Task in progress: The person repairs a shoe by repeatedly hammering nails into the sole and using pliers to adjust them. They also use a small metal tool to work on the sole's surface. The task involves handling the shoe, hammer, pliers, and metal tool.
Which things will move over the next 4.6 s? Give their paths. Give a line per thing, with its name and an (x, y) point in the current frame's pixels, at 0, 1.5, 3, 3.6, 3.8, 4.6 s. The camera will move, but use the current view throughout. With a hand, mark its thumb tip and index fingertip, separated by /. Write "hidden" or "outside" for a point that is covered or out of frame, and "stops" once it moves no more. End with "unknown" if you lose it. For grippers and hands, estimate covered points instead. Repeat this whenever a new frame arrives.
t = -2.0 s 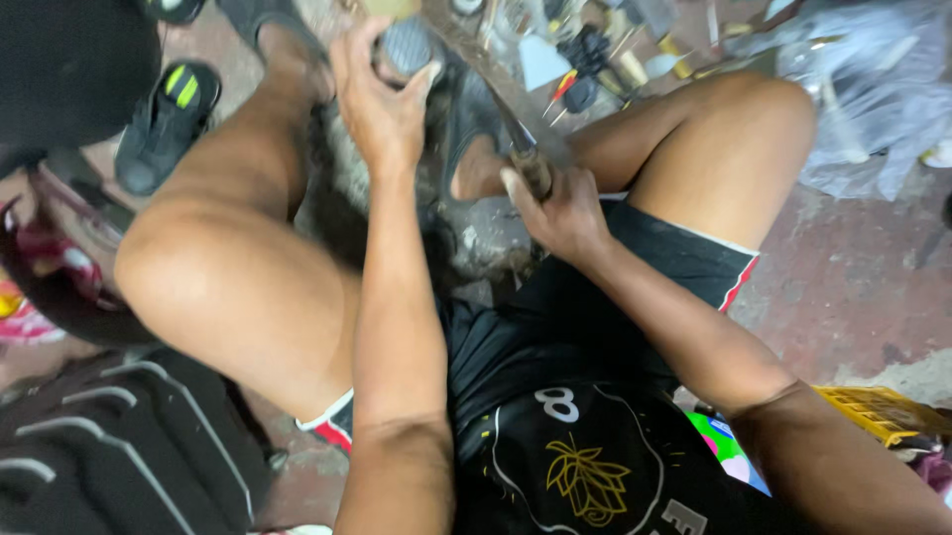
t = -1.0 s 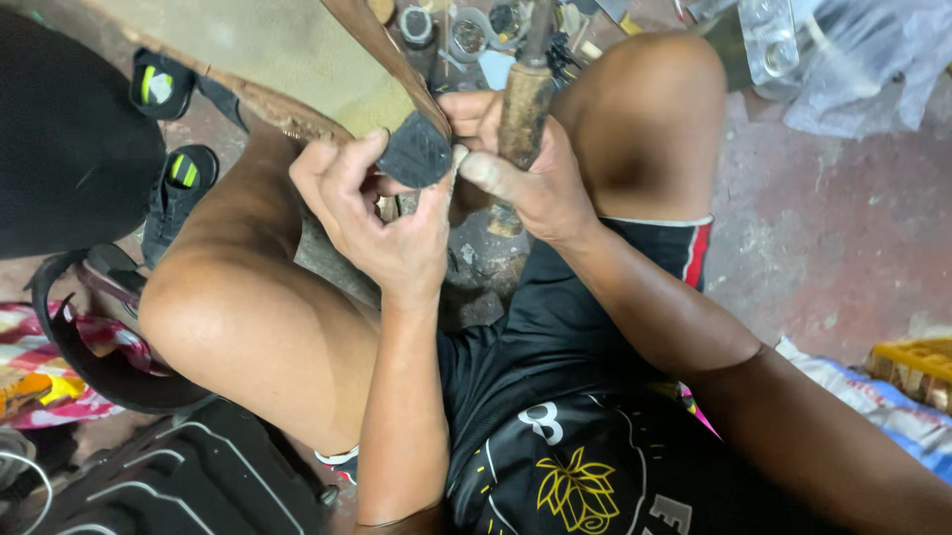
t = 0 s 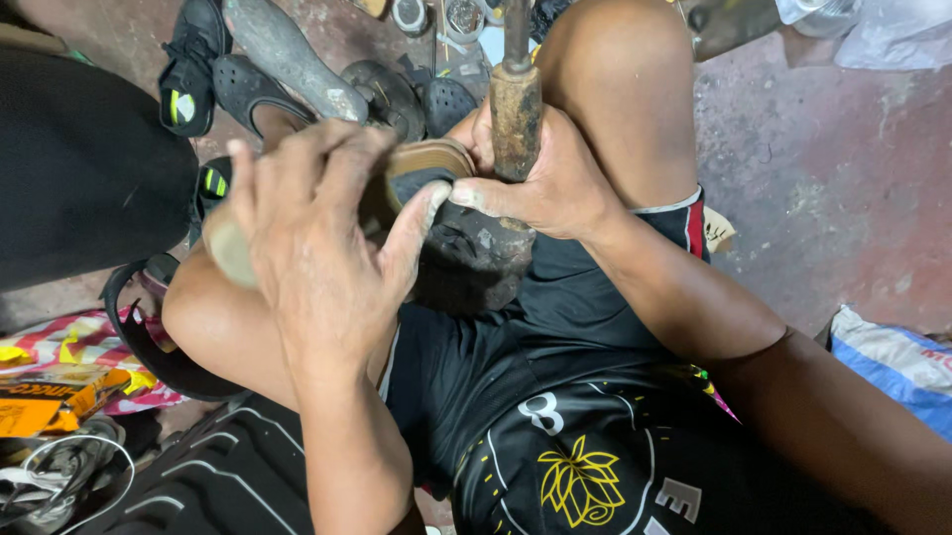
tan sandal with black heel tip: (379, 186) (374, 248) (323, 199) (330, 188) (365, 182) (420, 230)
wooden-handled hammer: (515, 89) (651, 86) (584, 240) (584, 240) hidden hidden
left hand: (440, 188)/(386, 141) (328, 208)/(333, 194) (279, 151)/(287, 145) (282, 136)/(283, 132) (302, 134)/(303, 128) (390, 184)/(399, 131)
right hand: (458, 198)/(488, 164) (614, 109)/(598, 122) (572, 120)/(583, 114) (587, 159)/(586, 140) (587, 164)/(580, 144) (498, 185)/(472, 148)

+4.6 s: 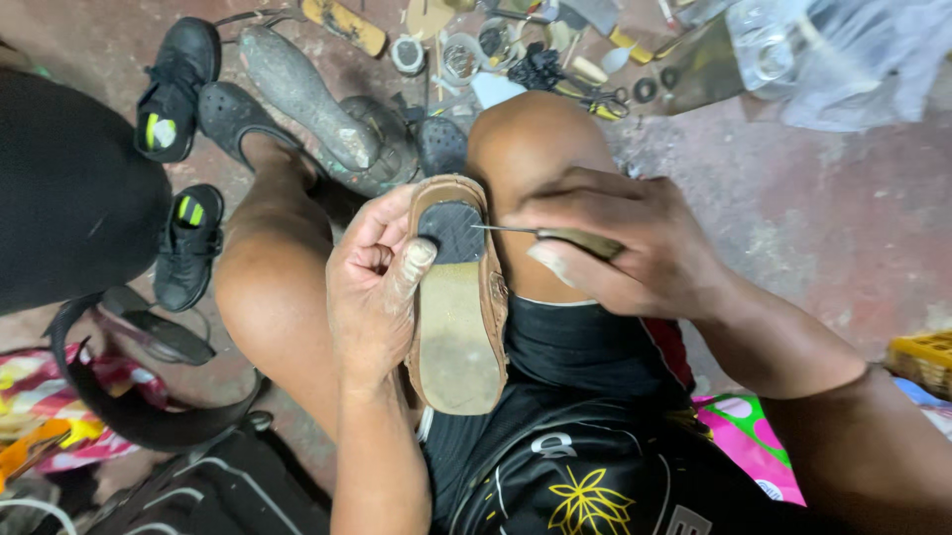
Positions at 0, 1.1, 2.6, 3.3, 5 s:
tan sandal with black heel tip: (455, 294) (451, 294) (439, 286) (435, 298) (380, 205)
small wooden-handled awl: (565, 238) (559, 235) hidden (594, 87) hidden
left hand: (430, 251)/(426, 190) (427, 247)/(423, 194) (438, 224)/(401, 193) (413, 239)/(388, 210) (366, 186)/(332, 180)
right hand: (541, 251)/(519, 216) (529, 234)/(495, 213) (470, 255)/(460, 223) (600, 108)/(573, 83) unknown

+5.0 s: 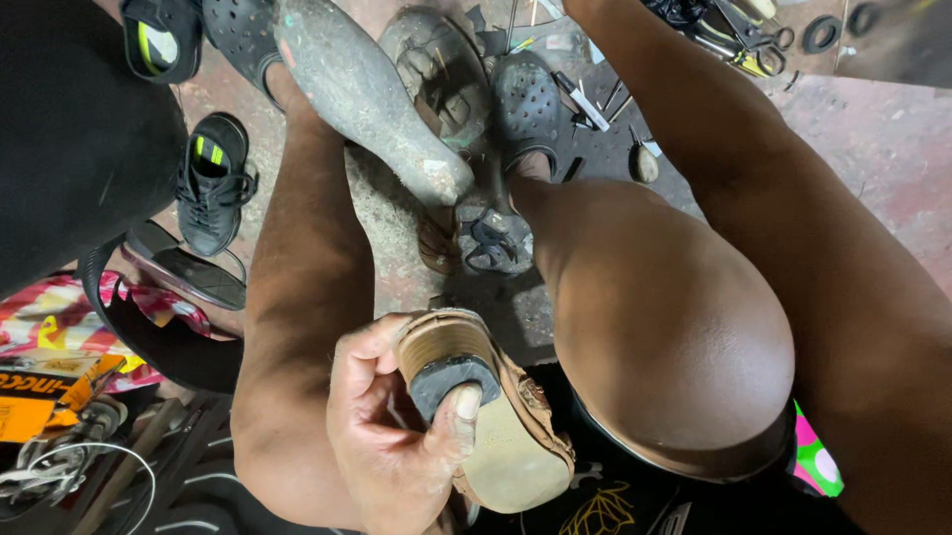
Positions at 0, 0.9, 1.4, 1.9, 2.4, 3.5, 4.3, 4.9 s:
tan sandal with black heel tip: (491, 413) (496, 422) (494, 436) (494, 461) (536, 525) (534, 493) (543, 505) (460, 400)
left hand: (475, 388)/(419, 327) (477, 400)/(421, 332) (480, 404)/(425, 337) (481, 418)/(431, 344) (527, 490)/(486, 404) (536, 432)/(490, 393) (526, 452)/(517, 376) (442, 332)/(415, 296)

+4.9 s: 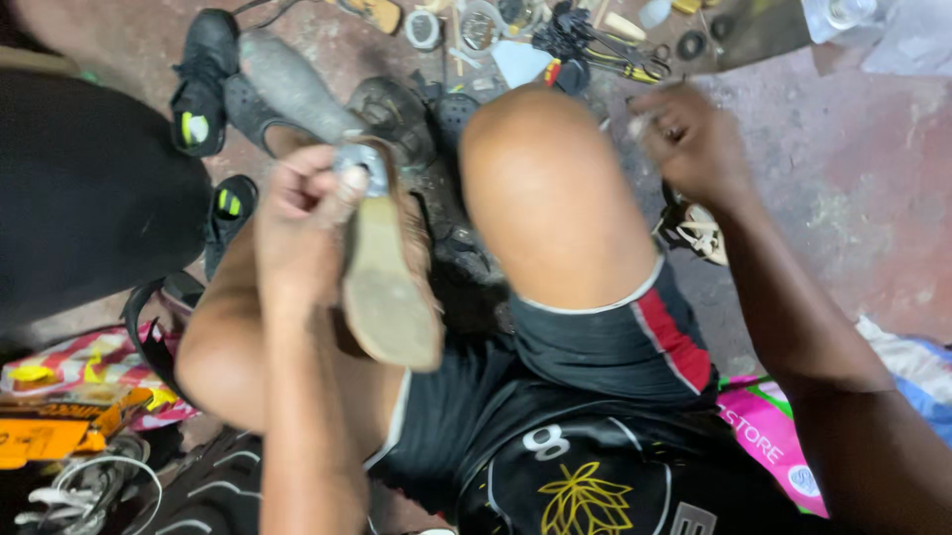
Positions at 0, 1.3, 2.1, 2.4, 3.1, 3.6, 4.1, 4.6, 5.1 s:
tan sandal with black heel tip: (384, 256) (391, 175) (393, 187) (391, 188) (388, 194) (390, 191) (392, 201) (379, 213) (377, 219)
wooden-handled hammer: hidden hidden (515, 165) (460, 173) (451, 176) (444, 172) (472, 168) (459, 182) (449, 178)
left hand: (356, 178)/(335, 153) (353, 121)/(337, 99) (365, 122)/(348, 109) (357, 126)/(340, 113) (356, 126)/(339, 120) (359, 126)/(342, 115) (372, 138)/(315, 122) (369, 148)/(317, 139) (365, 147)/(315, 140)
right hand: (638, 134)/(640, 112) (623, 233)/(618, 207) (512, 229)/(511, 212) (471, 218)/(479, 200) (460, 214)/(471, 182) (460, 213)/(471, 187) (474, 209)/(480, 192) (468, 220)/(475, 192) (462, 217)/(471, 193)

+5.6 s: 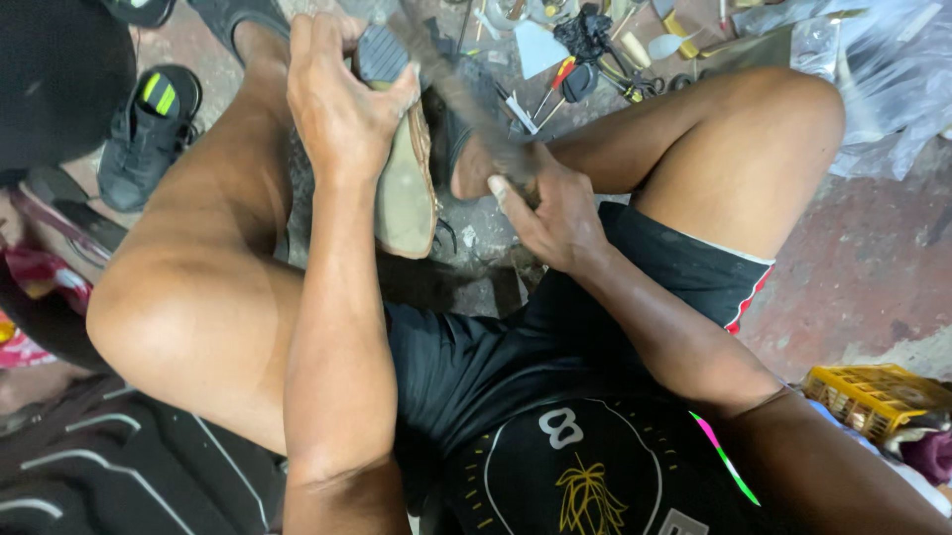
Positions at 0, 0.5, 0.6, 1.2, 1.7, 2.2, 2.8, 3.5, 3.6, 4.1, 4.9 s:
tan sandal with black heel tip: (405, 149) (404, 152) (407, 147) (404, 144) (404, 149) (405, 143) (408, 148) (397, 127) (374, 134) (365, 125) (521, 157)
wooden-handled hammer: (491, 131) (489, 138) (490, 125) (488, 127) (485, 135) (484, 134) (516, 140) (621, 242) (574, 250) (574, 250) hidden
red and black pliers: hidden hidden hidden hidden hidden hidden hidden (654, 200) (654, 200) (654, 200) (636, 194)
left hand: (407, 72)/(359, 35) (414, 68)/(361, 33) (415, 68)/(363, 33) (409, 68)/(364, 37) (408, 70)/(363, 32) (414, 68)/(366, 29) (421, 62)/(375, 25) (440, 48)/outside (426, 31)/outside (370, 37)/outside (539, 160)/(491, 50)
right hand: (495, 182)/(508, 155) (496, 179)/(513, 151) (494, 180)/(511, 155) (493, 178)/(513, 153) (491, 179)/(513, 156) (490, 181)/(511, 160) (511, 175)/(526, 155) (617, 251)/(623, 241) (581, 269)/(587, 258) (557, 212)/(566, 213) (619, 192)/(623, 207)

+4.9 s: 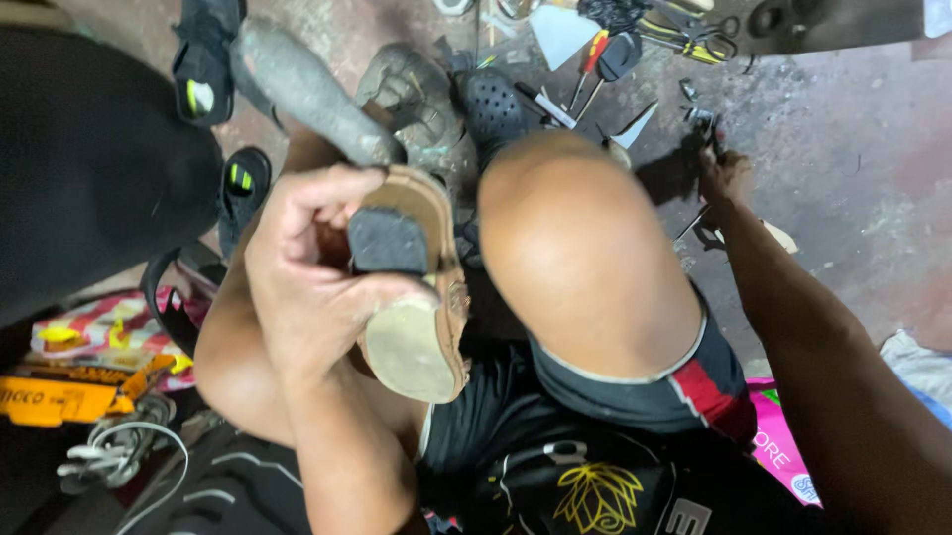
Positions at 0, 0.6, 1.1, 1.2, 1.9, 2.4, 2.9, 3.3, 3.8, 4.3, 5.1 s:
tan sandal with black heel tip: (412, 290) (439, 379) (438, 393) (437, 390) (439, 363) (437, 367) (436, 371) (430, 383) (425, 368) (434, 319) (362, 274)
red and black pliers: (714, 141) (677, 427) (550, 447) (580, 469) (625, 424) (555, 375) (564, 362) (569, 343) (554, 308) (715, 173) (685, 170)
left hand: (425, 292)/(362, 192) (490, 387)/(442, 267) (507, 403)/(463, 289) (507, 396)/(460, 279) (504, 367)/(452, 266) (504, 373)/(456, 275) (502, 376)/(456, 278) (504, 387)/(457, 292) (493, 368)/(442, 270) (459, 330)/(396, 236) (380, 244)/(351, 205)
right hand: (696, 140)/(709, 153) (730, 425)/(694, 416) (607, 456)/(565, 421) (624, 479)/(606, 438) (636, 472)/(595, 407) (608, 426)/(581, 409) (588, 403)/(565, 382) (566, 399)/(593, 420) (558, 354)/(587, 387) (722, 155)/(679, 184) (595, 250)/(603, 234)

